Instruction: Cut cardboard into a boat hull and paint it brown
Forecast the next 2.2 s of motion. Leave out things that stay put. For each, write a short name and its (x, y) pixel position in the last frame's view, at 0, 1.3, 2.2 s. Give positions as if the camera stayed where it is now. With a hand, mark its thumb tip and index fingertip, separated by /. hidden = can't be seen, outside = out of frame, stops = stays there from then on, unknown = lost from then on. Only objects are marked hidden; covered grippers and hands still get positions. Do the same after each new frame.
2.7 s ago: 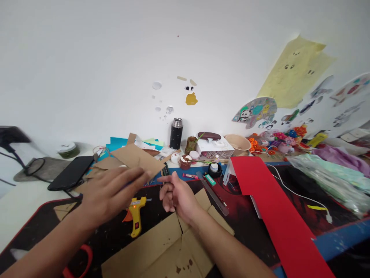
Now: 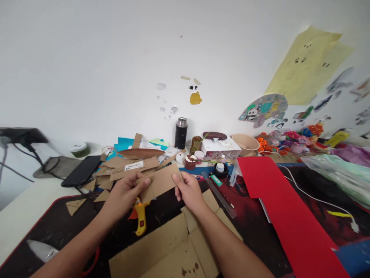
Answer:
left hand: (156, 180)/(149, 186) (157, 184)/(157, 182) (164, 194)/(162, 195)
right hand: (172, 173)/(175, 184) (220, 194)/(218, 196) (223, 203)/(227, 204)

